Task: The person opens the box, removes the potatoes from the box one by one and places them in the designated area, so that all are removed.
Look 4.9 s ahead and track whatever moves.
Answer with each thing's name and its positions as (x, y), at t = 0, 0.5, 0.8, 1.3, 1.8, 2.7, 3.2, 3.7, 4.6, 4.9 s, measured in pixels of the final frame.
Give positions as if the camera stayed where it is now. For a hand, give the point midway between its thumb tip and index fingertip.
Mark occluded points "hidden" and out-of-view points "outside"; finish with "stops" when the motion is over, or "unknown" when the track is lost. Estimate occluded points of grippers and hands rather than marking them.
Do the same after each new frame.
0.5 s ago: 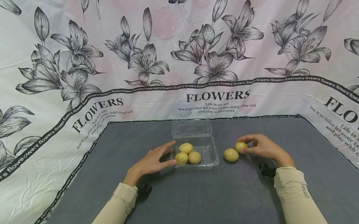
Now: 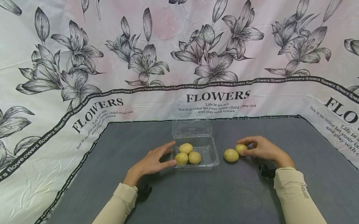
right hand: (240, 147) (240, 147) (240, 147) (240, 145) (239, 142) (228, 142) (219, 143) (212, 146) (204, 148) (199, 152)

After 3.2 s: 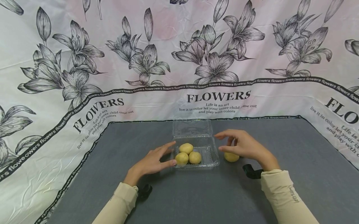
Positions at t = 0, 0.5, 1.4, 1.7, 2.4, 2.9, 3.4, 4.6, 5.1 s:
right hand: (219, 143) (212, 146) (205, 148) (199, 152) (195, 155) stops

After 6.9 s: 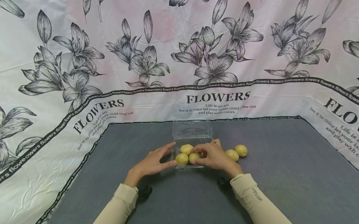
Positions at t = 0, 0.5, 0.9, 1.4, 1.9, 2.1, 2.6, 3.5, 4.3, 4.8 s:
round yellow potato: (195, 159) (195, 157) (196, 155) (198, 151) (202, 147) (204, 147) (210, 142) (226, 136) (237, 136) (243, 136)
right hand: (194, 156) (195, 156) (196, 154) (198, 150) (202, 146) (204, 145) (211, 141) (227, 134) (237, 134) (243, 133)

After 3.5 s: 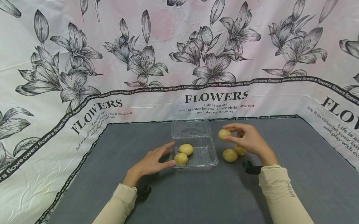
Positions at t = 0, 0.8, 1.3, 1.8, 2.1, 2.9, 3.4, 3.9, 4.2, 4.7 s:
round yellow potato: (224, 135) (236, 136) (241, 136) (247, 136) (251, 138) (254, 148) stops
right hand: (225, 134) (236, 134) (242, 133) (248, 133) (251, 135) (255, 144) (253, 147) (253, 147) (253, 146) (254, 142)

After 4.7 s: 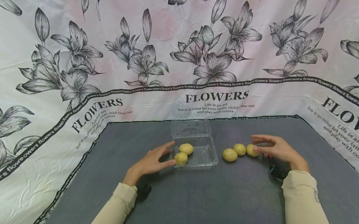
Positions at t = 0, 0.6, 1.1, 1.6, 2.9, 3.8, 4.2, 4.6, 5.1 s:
right hand: (255, 142) (254, 133) (249, 131) (237, 134) (220, 137) (210, 141) (204, 145) (198, 147) (195, 147)

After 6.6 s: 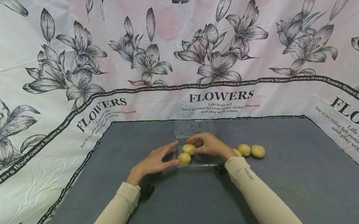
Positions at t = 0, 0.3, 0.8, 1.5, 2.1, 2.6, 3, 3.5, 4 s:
oval pale yellow potato: (189, 149) (189, 149) (189, 150) (190, 151) (190, 150) (190, 149) (193, 149) (197, 148) (203, 148)
right hand: (192, 147) (191, 148) (190, 149) (191, 152) (191, 150) (191, 149) (194, 148) (198, 149) (205, 149)

